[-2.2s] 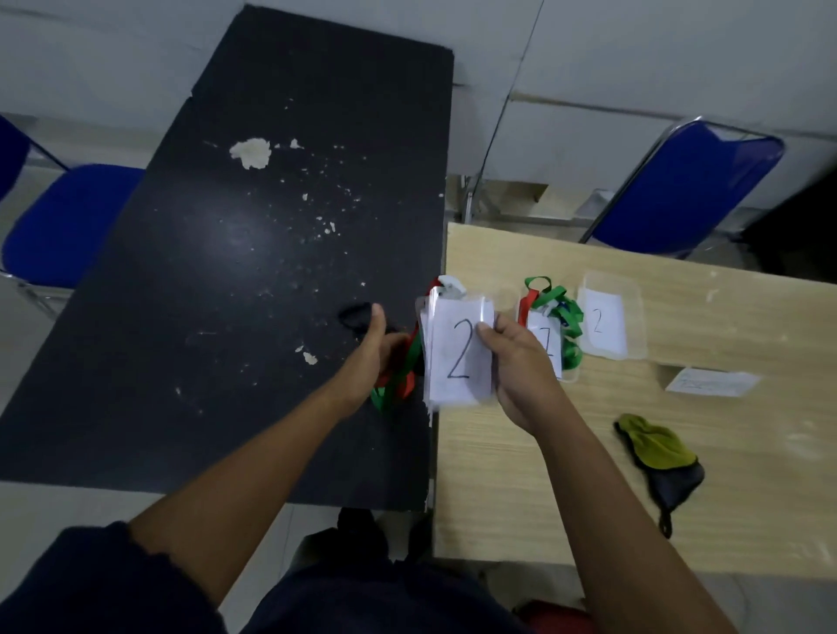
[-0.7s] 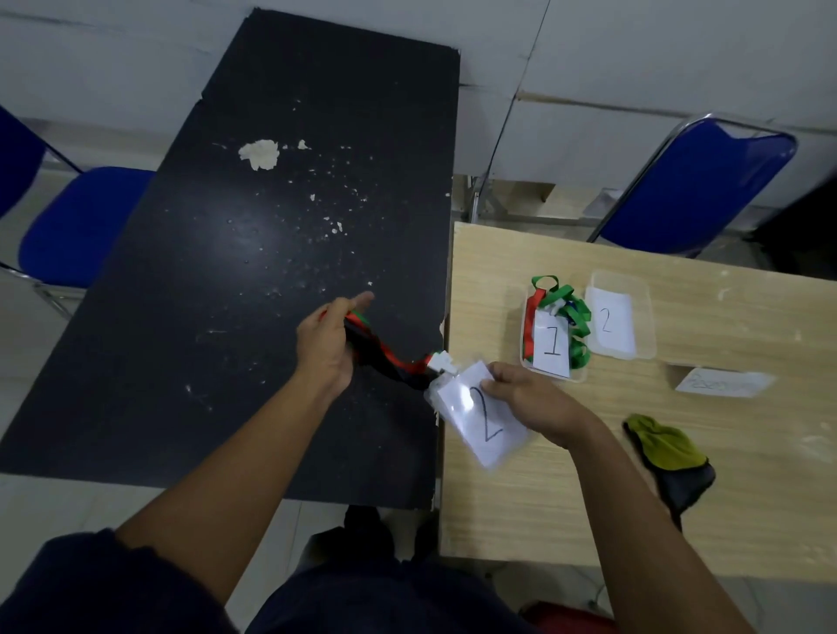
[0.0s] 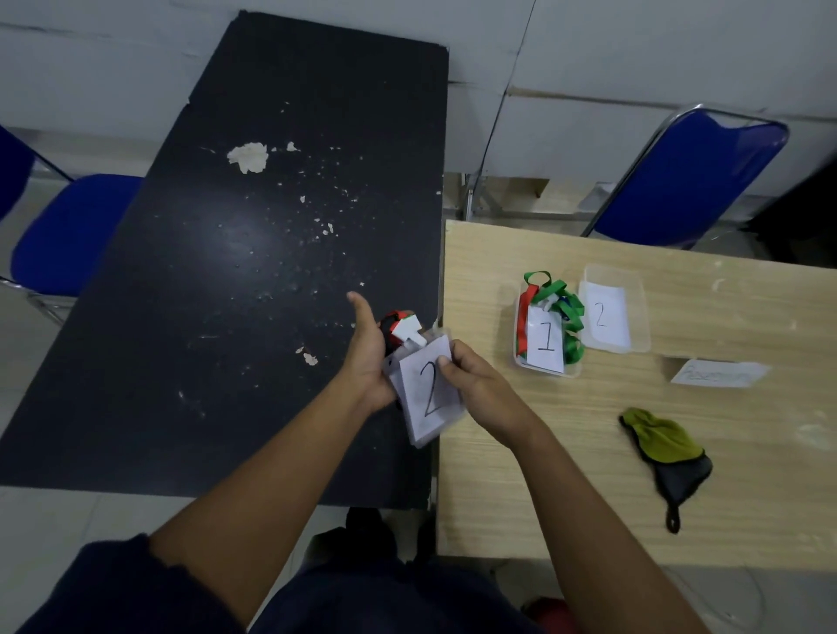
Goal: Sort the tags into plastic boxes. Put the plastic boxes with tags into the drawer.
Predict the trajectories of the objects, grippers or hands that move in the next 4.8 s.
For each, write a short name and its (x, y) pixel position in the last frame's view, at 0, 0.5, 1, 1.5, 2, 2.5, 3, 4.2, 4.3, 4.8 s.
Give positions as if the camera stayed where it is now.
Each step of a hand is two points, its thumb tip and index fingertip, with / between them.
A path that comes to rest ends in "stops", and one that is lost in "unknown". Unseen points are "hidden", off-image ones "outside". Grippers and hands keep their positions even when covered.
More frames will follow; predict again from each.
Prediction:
stack of number 2 tags with lanyards: (426, 386) (497, 392) (606, 378) (662, 271) (599, 318) (598, 321) (597, 335) stops
clear plastic box with number 2 label: (612, 311) (612, 311) (612, 311) (612, 311) (612, 311) (612, 311) (614, 317) (599, 337) stops
left hand: (354, 288)/(431, 324) (440, 295)/(513, 333) (570, 282)/(622, 325) (593, 279)/(601, 298) (594, 279)/(609, 299) (612, 281)/(593, 300) (544, 317)/(538, 306) (562, 345)/(545, 324) (574, 353)/(556, 328) (638, 489)/(629, 442)
right hand: (438, 358)/(421, 354) (515, 368)/(500, 356) (627, 357)/(614, 348) (682, 263)/(676, 259) (619, 302)/(617, 302) (620, 317)/(622, 297) (646, 326)/(650, 307) (662, 368)/(660, 356) (665, 380)/(662, 370) (696, 518)/(703, 505)

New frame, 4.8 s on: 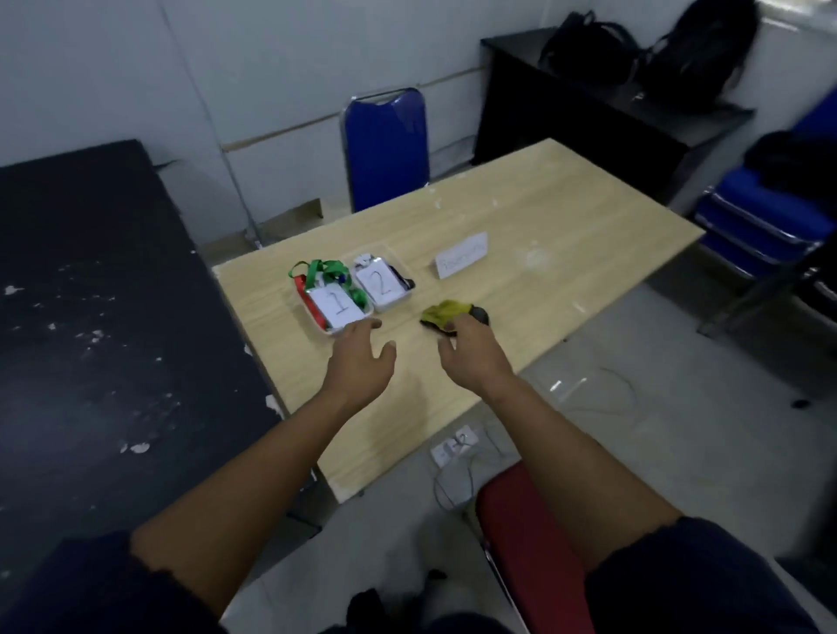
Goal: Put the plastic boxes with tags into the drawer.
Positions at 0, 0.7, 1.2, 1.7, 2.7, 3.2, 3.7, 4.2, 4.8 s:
left hand: (391, 340)/(378, 319) (802, 535)/(765, 487) outside outside outside/(823, 237) (769, 162)/(745, 157) (705, 117)/(684, 116) (665, 85)/(646, 85) (558, 46)/(542, 50)
right hand: (440, 335)/(448, 326) outside outside outside outside (777, 160)/(768, 160) (716, 113)/(708, 113) (664, 85)/(655, 86) (558, 44)/(550, 46)

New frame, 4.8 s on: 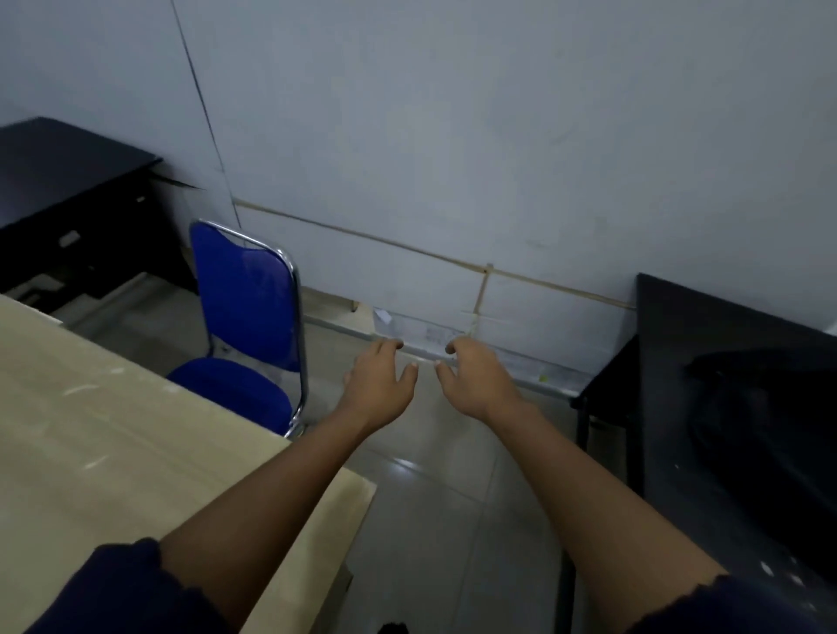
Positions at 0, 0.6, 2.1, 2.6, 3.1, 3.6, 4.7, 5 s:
left hand: (413, 362)/(399, 343) (352, 217)/(333, 212) (40, 186)/(25, 202) outside outside (11, 287)/(16, 293) (22, 290)/(28, 295) (30, 298)/(33, 301)
right hand: (439, 360)/(449, 351) (368, 216)/(371, 211) (50, 172)/(43, 176) outside outside outside outside outside

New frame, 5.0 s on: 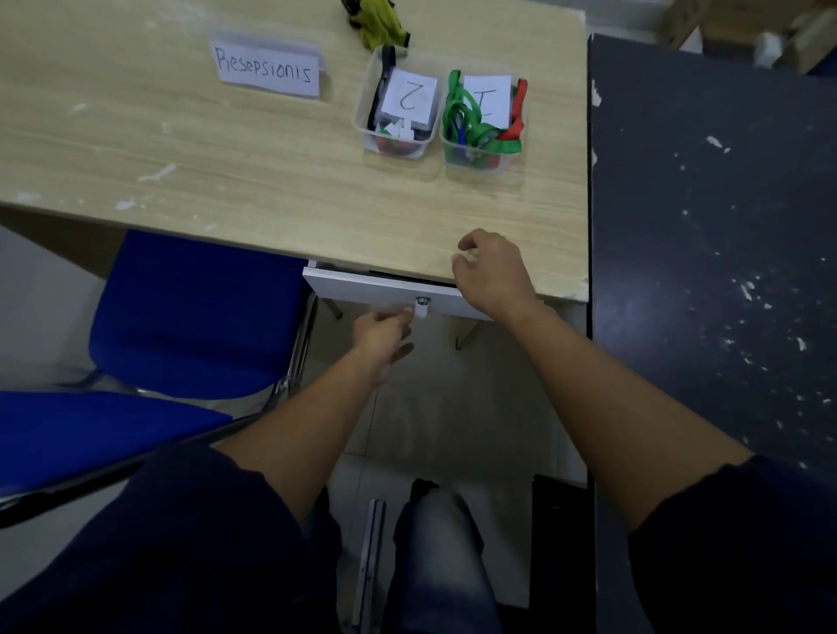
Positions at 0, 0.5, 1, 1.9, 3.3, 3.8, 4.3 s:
clear plastic box with number 1 tags and green lanyards: (484, 120) (484, 120) (484, 120) (484, 120) (484, 120) (484, 116) (473, 195)
white desk drawer: (416, 293) (417, 291) (407, 321) (404, 331) (408, 324) stops
left hand: (413, 312)/(409, 312) (428, 304)/(425, 303) (411, 361)/(410, 356) (334, 353)/(400, 361) (362, 196)/(351, 191) (400, 171)/(397, 167) (399, 245)/(400, 238)
right hand: (460, 253)/(463, 245) (458, 257)/(464, 248) (449, 267)/(452, 256) (458, 249)/(459, 243) (496, 136)/(517, 147) (494, 153)/(493, 137) (497, 234)/(493, 214)

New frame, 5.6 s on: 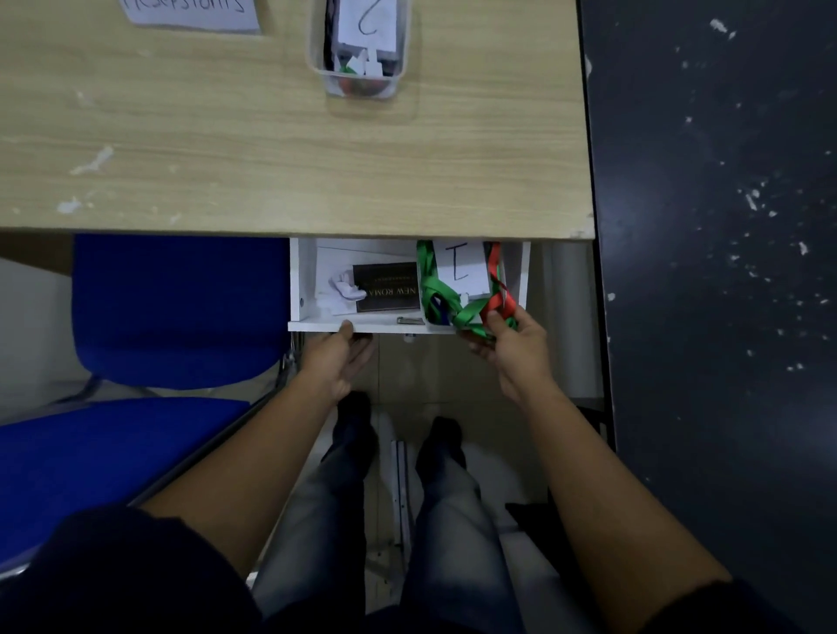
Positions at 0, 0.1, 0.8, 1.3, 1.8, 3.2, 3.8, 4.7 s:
stack of number 2 tags with lanyards: (366, 26) (366, 26) (366, 26) (366, 26) (366, 26) (375, 53) (380, 249) (366, 286)
clear plastic box with number 1 tags and green lanyards: (464, 280) (459, 276) (456, 272) (451, 270) (443, 269) stops
clear plastic box with number 2 label: (360, 37) (360, 37) (360, 37) (360, 37) (360, 37) (377, 59) (382, 261) (369, 294)
left hand: (353, 324)/(360, 323) (352, 324)/(358, 323) (364, 347)/(332, 331) (370, 351)/(339, 323) (333, 336)/(308, 315) (316, 335)/(304, 304) (305, 315)/(284, 310) (305, 324)/(291, 313)
right hand: (488, 314)/(489, 298) (483, 305)/(483, 287) (470, 303)/(480, 285) (477, 298)/(500, 279) (466, 273)/(476, 248) (411, 108)/(423, 88) (442, 318)/(448, 281) (410, 340)/(415, 317)

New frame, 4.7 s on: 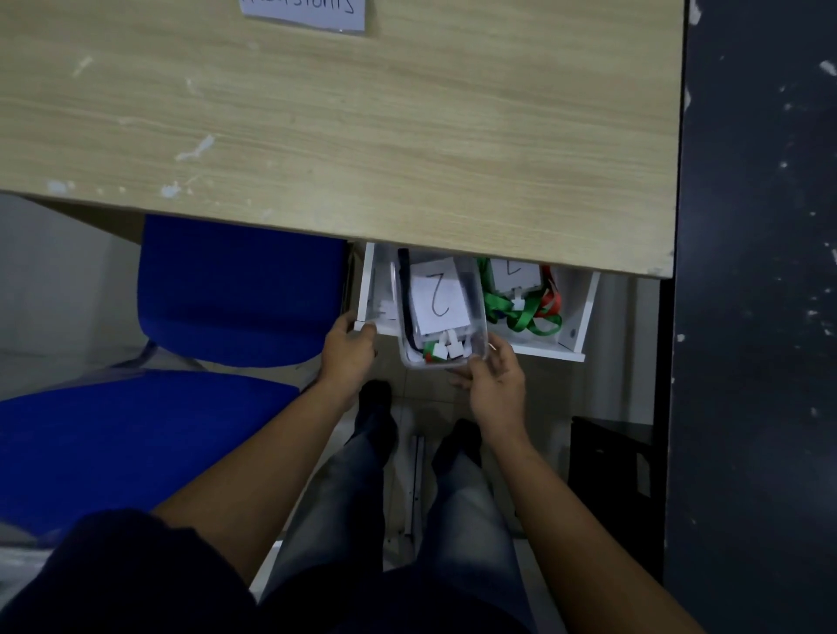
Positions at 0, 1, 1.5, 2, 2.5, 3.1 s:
stack of number 2 tags with lanyards: (438, 298) (430, 271) (439, 275) (442, 261) hidden hidden
clear plastic box with number 1 tags and green lanyards: (519, 293) (519, 293) (534, 290) (544, 270) hidden hidden
clear plastic box with number 2 label: (439, 306) (430, 282) (438, 288) (442, 265) hidden hidden
white desk drawer: (476, 311) (476, 311) (477, 305) (483, 279) (490, 263) hidden
left hand: (369, 324)/(354, 311) (382, 326)/(389, 328) (379, 320)/(386, 322) (388, 271)/(393, 277) (325, 231)/(368, 254) (311, 235)/(360, 249)
right hand: (473, 354)/(481, 332) (516, 346)/(520, 342) (530, 366)/(527, 353) (542, 320)/(541, 307) (620, 279)/(553, 269) (647, 265)/(573, 253)

